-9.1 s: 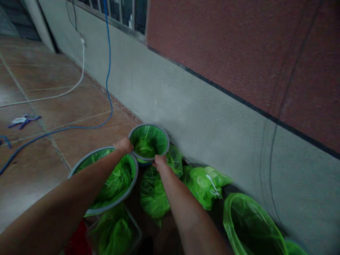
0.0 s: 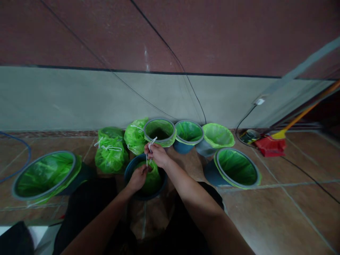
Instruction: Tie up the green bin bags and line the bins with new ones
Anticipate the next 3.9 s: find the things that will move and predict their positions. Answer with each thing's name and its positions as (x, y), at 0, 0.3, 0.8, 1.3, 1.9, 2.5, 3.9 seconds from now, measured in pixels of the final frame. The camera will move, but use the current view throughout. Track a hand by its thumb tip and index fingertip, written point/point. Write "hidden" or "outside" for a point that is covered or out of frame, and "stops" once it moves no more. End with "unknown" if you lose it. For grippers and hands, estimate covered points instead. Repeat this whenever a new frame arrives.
left hand: (149, 169)/(152, 170) (144, 163)/(146, 165) (152, 167)/(152, 169) (149, 164)/(148, 169) (146, 168)/(148, 166) (142, 164)/(143, 166) (138, 169)/(135, 175)
right hand: (145, 145)/(145, 149) (154, 144)/(153, 144) (141, 151)/(137, 153) (147, 163)/(147, 164) (149, 164)/(145, 165) (145, 166)/(142, 166) (154, 154)/(157, 158)

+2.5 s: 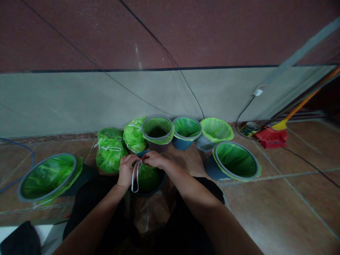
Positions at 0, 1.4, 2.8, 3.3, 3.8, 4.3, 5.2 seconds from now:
left hand: (139, 161)/(141, 163) (137, 167)/(134, 173) (138, 161)/(132, 161) (147, 169)/(145, 167) (146, 167)/(144, 166) (147, 168)/(145, 171) (145, 168)/(146, 167)
right hand: (142, 163)/(140, 163) (151, 151)/(154, 155) (150, 153)/(153, 158) (138, 163)/(141, 168) (135, 165)/(140, 169) (148, 166)/(143, 167) (147, 165)/(146, 167)

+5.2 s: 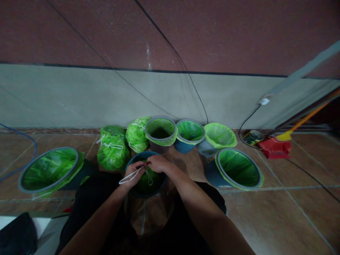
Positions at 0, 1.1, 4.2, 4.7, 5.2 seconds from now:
filled green drawstring bag: (149, 178) (149, 179) (110, 144) (120, 148) (113, 144)
left hand: (147, 168)/(148, 167) (144, 166)/(146, 166) (91, 156)/(92, 156) (98, 189)/(97, 187) (98, 190)/(101, 189)
right hand: (149, 166)/(148, 168) (146, 165)/(144, 166) (117, 141)/(123, 130) (118, 148)/(124, 141) (104, 166)/(101, 163)

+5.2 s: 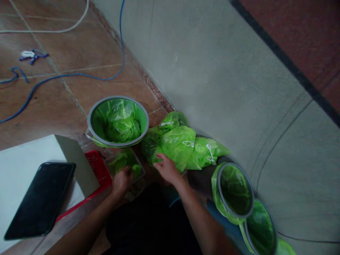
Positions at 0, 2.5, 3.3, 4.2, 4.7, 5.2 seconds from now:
new green bin bag: (132, 169) outside hidden hidden hidden outside
left hand: (131, 173)/(132, 171) (170, 182)/(171, 173) outside unknown
right hand: (157, 164)/(156, 155) (278, 253)/(269, 245) unknown

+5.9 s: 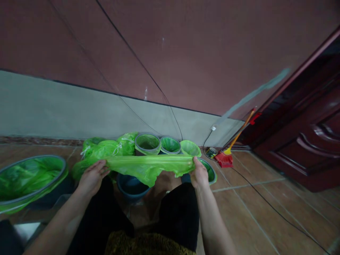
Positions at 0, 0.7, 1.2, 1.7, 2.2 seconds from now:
new green bin bag: (149, 167) (170, 158) (165, 167) (172, 173) (157, 157)
right hand: (193, 155)/(190, 157) (154, 174)/(149, 180) (136, 187)/(130, 168) (155, 172)/(153, 163) (159, 175)/(160, 168)

